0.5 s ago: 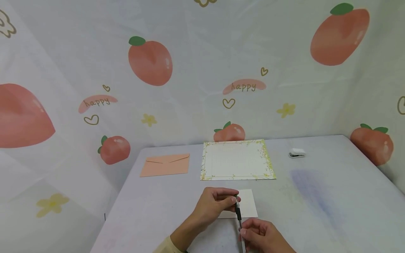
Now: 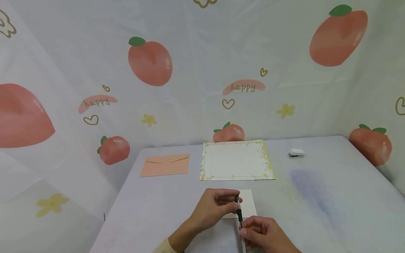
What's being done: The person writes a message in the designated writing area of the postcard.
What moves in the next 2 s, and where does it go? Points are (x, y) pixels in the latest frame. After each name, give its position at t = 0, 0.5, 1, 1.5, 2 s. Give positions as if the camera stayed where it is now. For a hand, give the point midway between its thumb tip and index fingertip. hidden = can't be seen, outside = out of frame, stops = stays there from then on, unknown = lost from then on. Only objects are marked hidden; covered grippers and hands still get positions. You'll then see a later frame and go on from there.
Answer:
black capped pen: (241, 225) (251, 219) (269, 209) (270, 205) (263, 203)
left hand: (238, 201) (228, 210) (206, 213) (199, 214) (200, 216)
right hand: (240, 232) (251, 226) (269, 215) (269, 211) (266, 211)

